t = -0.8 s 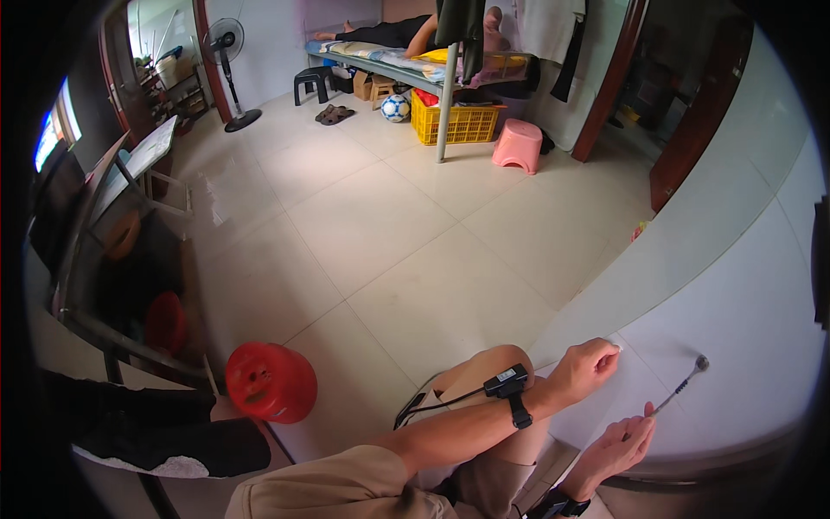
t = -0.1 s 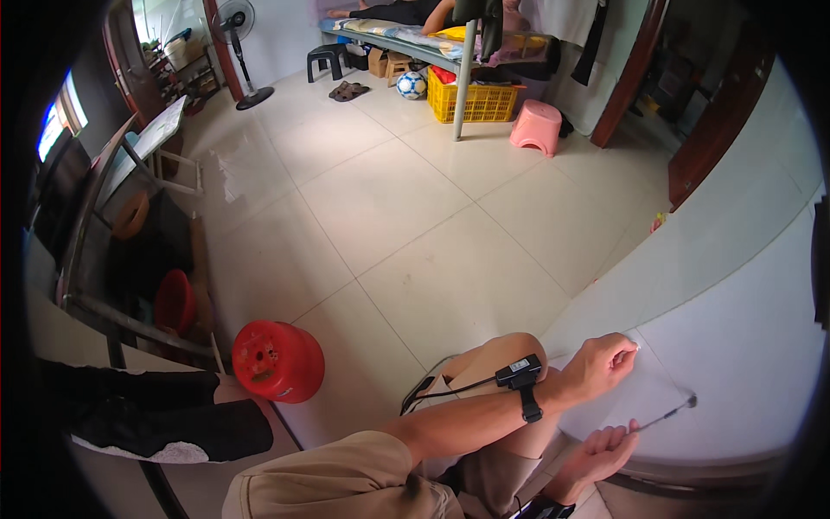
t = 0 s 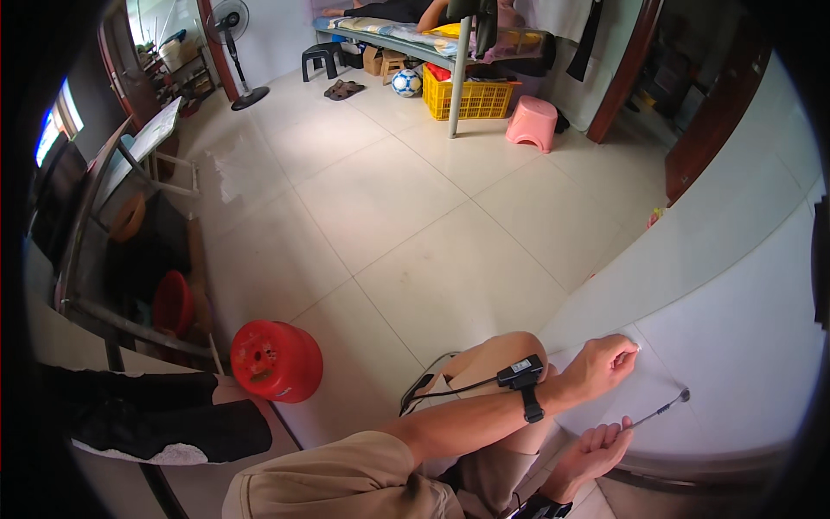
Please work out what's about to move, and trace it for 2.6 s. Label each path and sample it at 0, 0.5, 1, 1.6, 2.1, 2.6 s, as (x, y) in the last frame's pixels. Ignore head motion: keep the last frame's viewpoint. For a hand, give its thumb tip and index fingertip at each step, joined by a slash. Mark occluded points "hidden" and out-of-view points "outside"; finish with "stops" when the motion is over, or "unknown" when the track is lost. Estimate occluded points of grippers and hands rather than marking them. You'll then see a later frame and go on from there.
small metal-handled cleaning brush: (660, 410) (686, 416) (646, 410) (668, 411) (680, 400) (671, 395)
small white tissue wad: (638, 348) (639, 346) (635, 342) (625, 340) (648, 341) (611, 349)
left hand: (633, 356)/(633, 347) (633, 355)/(633, 348) (630, 349)/(629, 345) (623, 345)/(620, 343) (640, 345)/(640, 344) (609, 353)/(608, 351)
right hand: (637, 432)/(631, 418) (659, 435)/(657, 420) (625, 438)/(617, 428) (642, 444)/(630, 435) (655, 427)/(648, 413) (653, 421)/(644, 410)

